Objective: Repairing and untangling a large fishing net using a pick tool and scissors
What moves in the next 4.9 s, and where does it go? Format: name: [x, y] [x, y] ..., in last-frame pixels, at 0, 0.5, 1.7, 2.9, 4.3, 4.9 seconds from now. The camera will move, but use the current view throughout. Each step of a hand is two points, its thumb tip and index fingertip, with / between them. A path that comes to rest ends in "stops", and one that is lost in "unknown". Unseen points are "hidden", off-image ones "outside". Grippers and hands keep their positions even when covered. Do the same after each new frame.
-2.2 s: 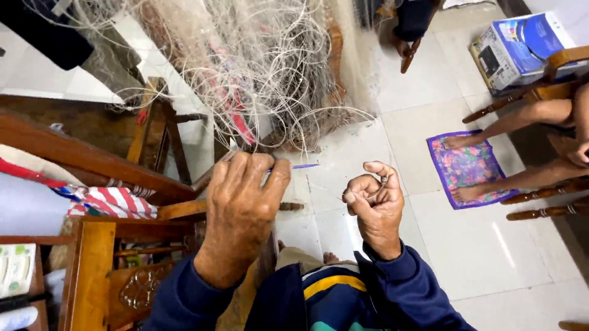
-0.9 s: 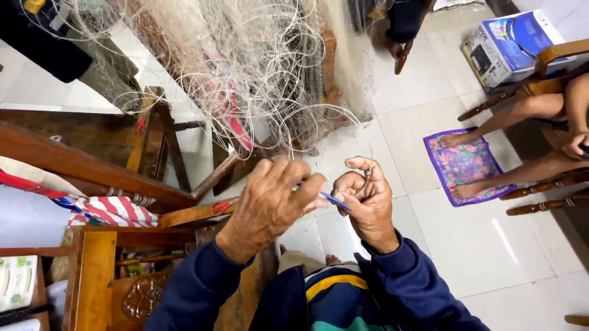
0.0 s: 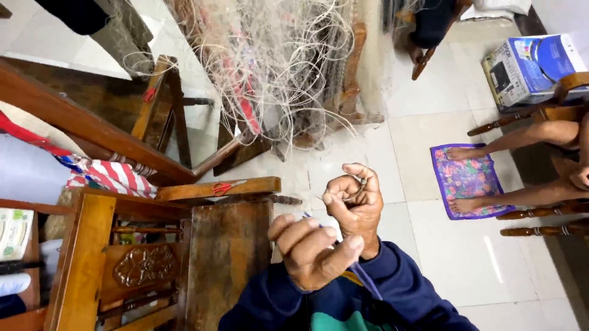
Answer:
blue plastic netting needle: [357, 271] [373, 299] [439, 320] [306, 254] [234, 252] [241, 224]
tangled white fishing net: [281, 64] [286, 74] [278, 97] [263, 102] [227, 63] [219, 60]
left hand: [358, 244]/[356, 242] [374, 267]/[367, 264] [433, 314]/[457, 295] [306, 264]/[333, 259] [236, 266]/[263, 249] [242, 238]/[270, 224]
right hand: [325, 196]/[347, 171] [334, 190]/[358, 171] [327, 206]/[346, 181] [288, 199]/[302, 177] [198, 214]/[204, 188] [182, 212]/[189, 184]

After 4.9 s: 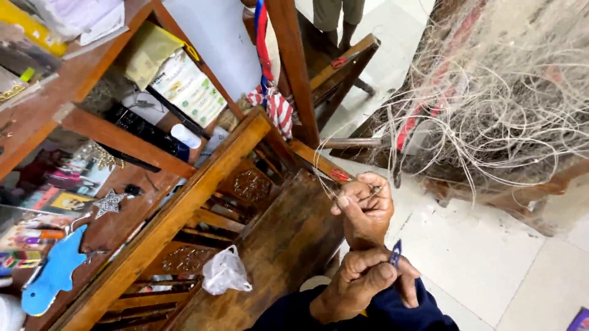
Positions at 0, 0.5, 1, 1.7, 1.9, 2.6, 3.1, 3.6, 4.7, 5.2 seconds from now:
blue plastic netting needle: [395, 255] [443, 271] [470, 289] [461, 290] [460, 293] [459, 297] [322, 256] [314, 213] [348, 209] [354, 219]
tangled white fishing net: [492, 101] [532, 110] [543, 113] [550, 117] [551, 115] [535, 111] [536, 116] [531, 117] [534, 123] [535, 124]
left hand: [394, 271]/[417, 276] [437, 288]/[458, 292] [462, 306]/[482, 312] [457, 308]/[477, 316] [455, 311]/[476, 317] [452, 311]/[473, 319] [337, 266]/[339, 256] [320, 219]/[316, 210] [328, 198]/[333, 202] [341, 206]/[339, 209]
right hand: [341, 197]/[362, 179] [365, 202]/[389, 190] [376, 213]/[405, 202] [373, 216]/[401, 202] [365, 224]/[398, 201] [369, 214]/[391, 197] [375, 211]/[397, 196] stops

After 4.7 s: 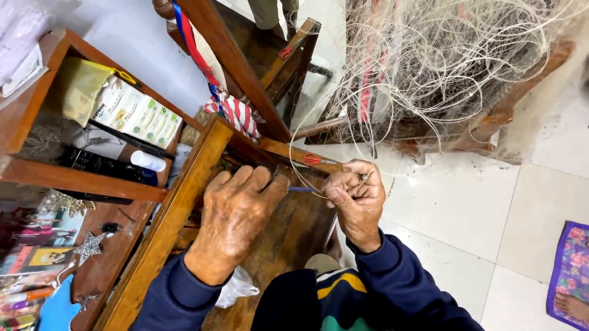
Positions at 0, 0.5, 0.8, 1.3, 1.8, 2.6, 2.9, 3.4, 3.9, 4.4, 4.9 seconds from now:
blue plastic netting needle: [296, 189] [301, 197] [301, 195] [300, 192] [302, 193] [309, 200] [308, 197] [308, 194] [316, 191] [341, 241] [404, 325]
tangled white fishing net: [442, 64] [442, 65] [445, 64] [441, 64] [438, 65] [430, 67] [427, 68] [419, 66] [415, 70] [413, 75] [412, 77]
left hand: [275, 184]/[281, 187] [286, 188]/[286, 191] [292, 189]/[280, 199] [292, 185]/[279, 197] [297, 187]/[286, 198] [297, 195]/[304, 192] [303, 196]/[308, 186] [312, 194]/[315, 185] [309, 191]/[312, 183] [342, 245]/[335, 228] [395, 325]/[400, 301]
right hand: [329, 187]/[350, 166] [328, 189]/[348, 167] [329, 195]/[348, 173] [329, 195]/[349, 181] [331, 193]/[347, 191] [332, 190]/[348, 189] [330, 188]/[347, 187] [340, 191]/[358, 189] [354, 193]/[372, 192] [364, 194]/[380, 192] [361, 193]/[378, 193]

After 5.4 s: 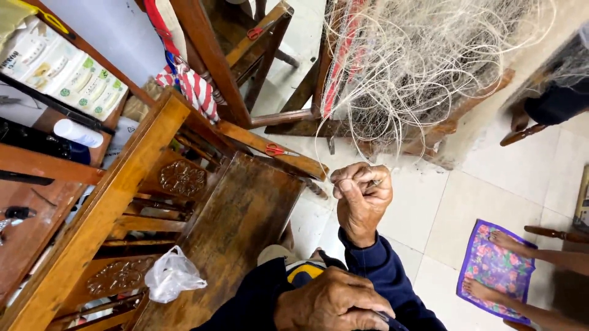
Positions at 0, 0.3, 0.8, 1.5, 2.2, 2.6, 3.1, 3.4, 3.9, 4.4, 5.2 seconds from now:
blue plastic netting needle: [390, 321] [385, 325] [387, 324] [385, 323] [386, 320] [337, 264] [282, 257] [263, 215] [275, 196] [324, 189] [310, 243]
tangled white fishing net: [410, 69] [410, 69] [411, 70] [411, 69] [409, 70] [413, 73] [415, 75] [417, 75] [418, 77] stops
left hand: [384, 327]/[391, 312] [382, 330]/[394, 325] [383, 330]/[394, 321] [381, 330]/[388, 319] [378, 326]/[384, 312] [331, 268]/[342, 261] [280, 261]/[290, 252] [260, 222]/[269, 215] [268, 203]/[266, 190] [300, 170]/[306, 179] [304, 241]/[306, 236]
right hand: [345, 182]/[361, 180] [342, 187]/[361, 184] [342, 188]/[361, 184] [338, 193]/[357, 181] [336, 189]/[354, 180] [340, 190]/[359, 181] [341, 192]/[352, 191] [343, 190]/[357, 190] [346, 192]/[358, 192] [350, 197]/[365, 198] [353, 169]/[365, 173]

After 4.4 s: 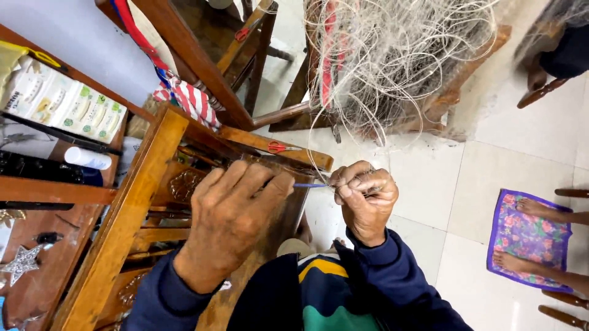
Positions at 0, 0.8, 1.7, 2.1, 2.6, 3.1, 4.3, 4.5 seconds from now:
blue plastic netting needle: [304, 186] [310, 239] [288, 207] [302, 193] [315, 194] [325, 181] [330, 182] [330, 186]
tangled white fishing net: [398, 57] [396, 56] [394, 59] [397, 58] [404, 62] [410, 62] [402, 59] [401, 60]
left hand: [277, 170]/[285, 179] [304, 238]/[306, 233] [280, 210]/[283, 201] [292, 197]/[289, 189] [304, 189]/[299, 192] [306, 176]/[308, 176] [313, 175]/[310, 181] [313, 181]/[311, 181]
right hand: [341, 188]/[356, 188] [341, 160]/[354, 163] [338, 168]/[351, 172] [340, 174]/[350, 179] [347, 181]/[357, 186] [351, 184]/[362, 189] [358, 185]/[369, 191] [359, 186]/[369, 191]

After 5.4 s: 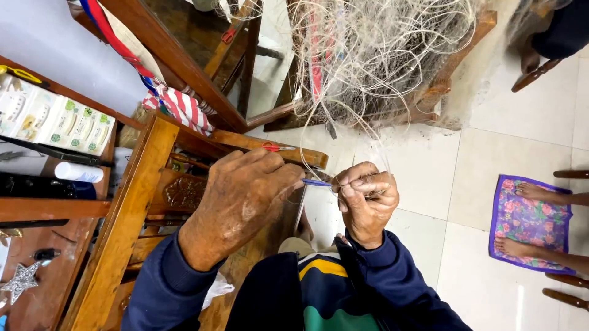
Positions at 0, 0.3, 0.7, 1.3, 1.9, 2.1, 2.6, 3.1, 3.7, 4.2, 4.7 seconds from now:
blue plastic netting needle: [314, 183] [315, 182] [306, 191] [285, 220] [243, 262] [304, 206] [314, 198] [314, 194] [314, 194] [313, 201] [317, 203]
left hand: [300, 179]/[296, 180] [298, 178]/[295, 180] [293, 190]/[293, 185] [271, 222]/[274, 216] [240, 261]/[254, 248] [291, 216]/[295, 205] [297, 208]/[298, 195] [297, 204]/[301, 193] [297, 197]/[294, 205] [300, 204]/[292, 215] [301, 204]/[302, 204]

